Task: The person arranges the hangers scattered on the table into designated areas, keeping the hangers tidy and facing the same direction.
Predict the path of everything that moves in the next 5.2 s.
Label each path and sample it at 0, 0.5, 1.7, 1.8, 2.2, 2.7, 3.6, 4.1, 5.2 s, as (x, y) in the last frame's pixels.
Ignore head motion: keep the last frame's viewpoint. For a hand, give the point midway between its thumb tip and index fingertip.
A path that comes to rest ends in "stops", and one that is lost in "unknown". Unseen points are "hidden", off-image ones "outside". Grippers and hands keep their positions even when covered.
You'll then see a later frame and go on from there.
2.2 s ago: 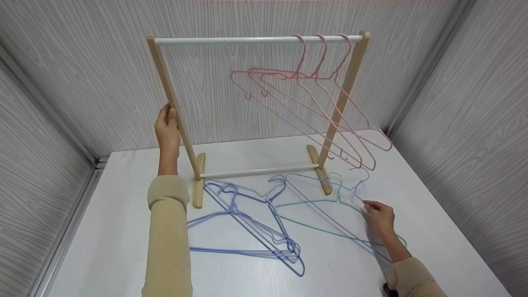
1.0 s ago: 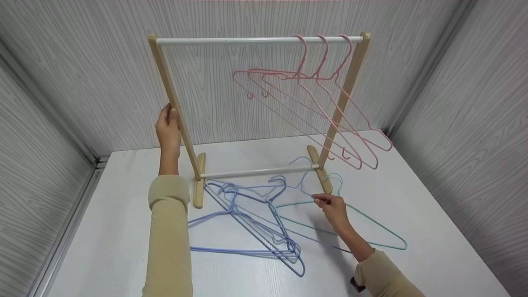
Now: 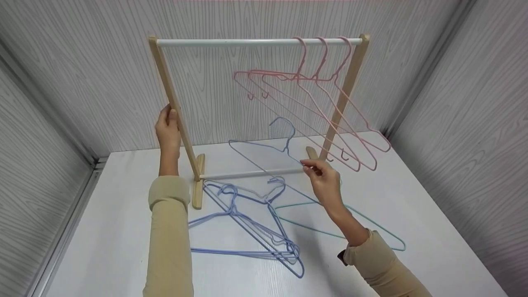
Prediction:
light blue wire hanger: (285, 169) (285, 144) (274, 107) (272, 112) (277, 111) (273, 111) (277, 110) stops
right hand: (300, 161) (301, 135) (289, 96) (287, 98) (285, 101) (286, 106) (292, 107) (293, 107) (267, 157)

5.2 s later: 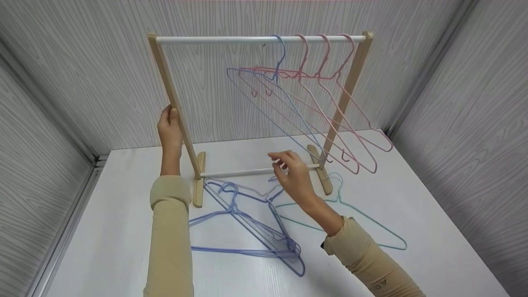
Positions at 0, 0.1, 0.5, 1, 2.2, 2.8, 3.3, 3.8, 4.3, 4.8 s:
blue notched hanger: (237, 230) (237, 230) (237, 230) (237, 230) (236, 226) (237, 215) (244, 196) (254, 173) (260, 148) (258, 117)
right hand: (268, 156) (265, 167) (257, 205) (256, 218) (257, 212) (260, 205) (268, 192) (278, 174) (287, 151) (288, 120)

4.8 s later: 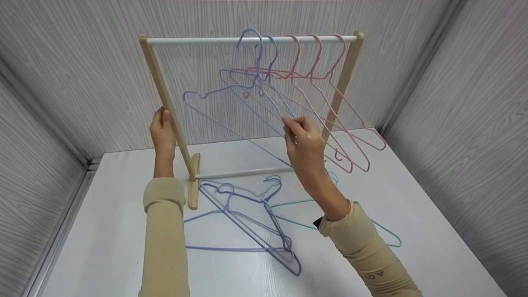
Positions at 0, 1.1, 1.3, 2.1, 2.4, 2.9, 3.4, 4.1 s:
blue notched hanger: (252, 118) (252, 117) (253, 115) (251, 112) (253, 112) (252, 110) (247, 106) (247, 106)
right hand: (281, 120) (272, 116) (270, 118) (268, 120) (266, 121) (271, 120) (270, 126) (253, 172)

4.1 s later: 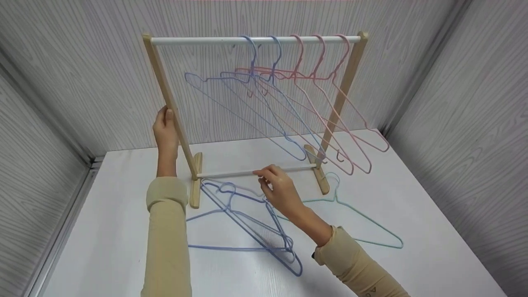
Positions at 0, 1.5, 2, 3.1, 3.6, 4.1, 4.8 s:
light blue wire hanger: (230, 233) (231, 232) (235, 226) (241, 204) (250, 185) (244, 146) (240, 107)
right hand: (255, 172) (258, 217) (263, 212) (271, 201) (272, 185) (274, 153) (266, 110)

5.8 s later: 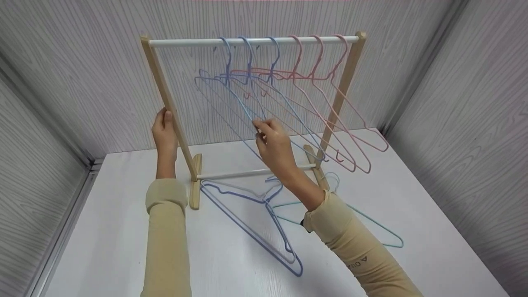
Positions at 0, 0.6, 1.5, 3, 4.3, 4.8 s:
right hand: (252, 125) (250, 124) (265, 127) (277, 125) (321, 111) (339, 119)

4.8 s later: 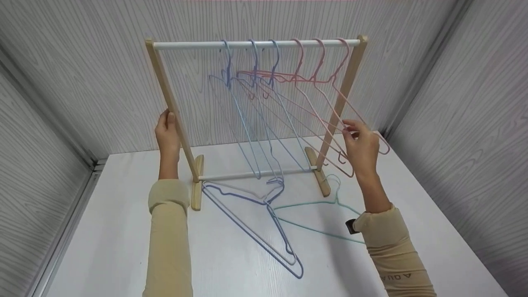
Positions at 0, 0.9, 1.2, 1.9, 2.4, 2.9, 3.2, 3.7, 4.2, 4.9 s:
right hand: (340, 121) (346, 119) (343, 118) (324, 128) (330, 127) (322, 126) (302, 128) (302, 130) (309, 129) (292, 132)

